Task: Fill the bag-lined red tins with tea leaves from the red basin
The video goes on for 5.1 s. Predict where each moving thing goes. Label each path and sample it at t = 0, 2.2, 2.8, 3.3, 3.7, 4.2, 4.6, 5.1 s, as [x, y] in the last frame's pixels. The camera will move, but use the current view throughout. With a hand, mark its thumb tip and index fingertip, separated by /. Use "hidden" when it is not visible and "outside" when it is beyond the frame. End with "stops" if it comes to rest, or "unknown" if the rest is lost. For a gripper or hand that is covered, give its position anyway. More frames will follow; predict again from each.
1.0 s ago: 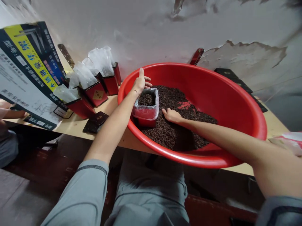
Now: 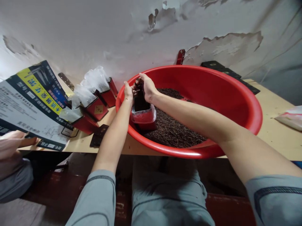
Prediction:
right hand: [138, 68]/[137, 82] [165, 107]/[169, 108] [160, 99]/[159, 107] [143, 60]/[141, 76] [136, 64]/[135, 81] [164, 109]/[167, 110] [155, 107]/[155, 105] [145, 64]/[145, 80]

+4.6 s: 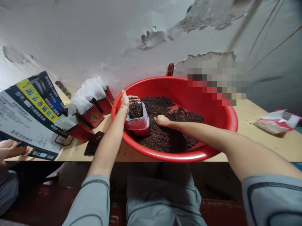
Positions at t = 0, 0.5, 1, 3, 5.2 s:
right hand: [149, 114]/[149, 113] [139, 77]/[139, 90] [140, 87]/[140, 93] [157, 114]/[159, 114] [152, 121]/[154, 120]

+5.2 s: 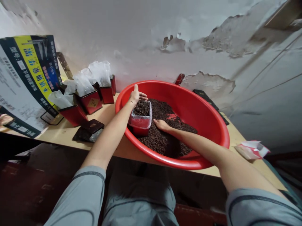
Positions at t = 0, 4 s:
left hand: [134, 83]/[149, 95] [158, 104]/[149, 98]
right hand: [151, 122]/[153, 122] [159, 113]/[160, 109]

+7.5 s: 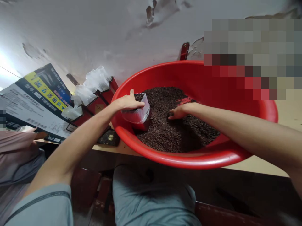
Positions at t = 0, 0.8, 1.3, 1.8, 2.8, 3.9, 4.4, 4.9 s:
red tea tin: [139, 117] [141, 112] stops
clear plastic liner bag: [138, 110] [139, 104] [138, 105] [140, 104] [139, 106] stops
left hand: [145, 105]/[131, 89] [122, 89]/[131, 95] [124, 87]/[133, 96] [131, 98]/[134, 97] [130, 99]/[131, 95] [134, 104]/[138, 99] [126, 96]/[131, 89] [133, 102]/[135, 95]
right hand: [165, 117]/[167, 114] [151, 94]/[147, 95] [131, 91]/[125, 94] [172, 115]/[172, 111] [130, 96]/[126, 95] [169, 102]/[166, 102] [130, 100]/[124, 98] [136, 100]/[140, 99]

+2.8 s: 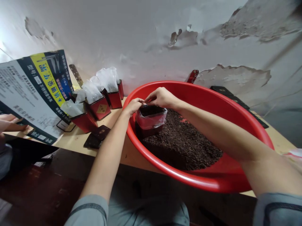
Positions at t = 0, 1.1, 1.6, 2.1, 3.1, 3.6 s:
left hand: [144, 106]/[145, 103] [146, 112]/[150, 107] [141, 103]/[146, 96] [147, 110]/[148, 103] [145, 100]/[147, 104] [141, 93]/[142, 100]
right hand: [148, 104]/[143, 102] [180, 118]/[176, 116] [146, 108]/[140, 104] [151, 109]/[153, 109] [178, 133]/[175, 133] [172, 108]/[169, 104]

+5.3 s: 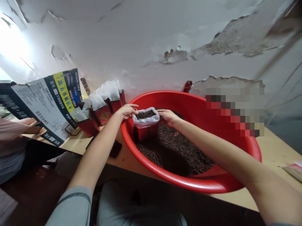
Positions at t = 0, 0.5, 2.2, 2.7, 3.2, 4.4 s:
clear plastic liner bag: [146, 117] [145, 108] [147, 106] [146, 112] [138, 114] hidden
left hand: [139, 114]/[140, 107] [135, 101]/[134, 95] [143, 113]/[143, 110] [150, 109]/[150, 109] [141, 117]/[142, 106] [142, 109]/[145, 104]

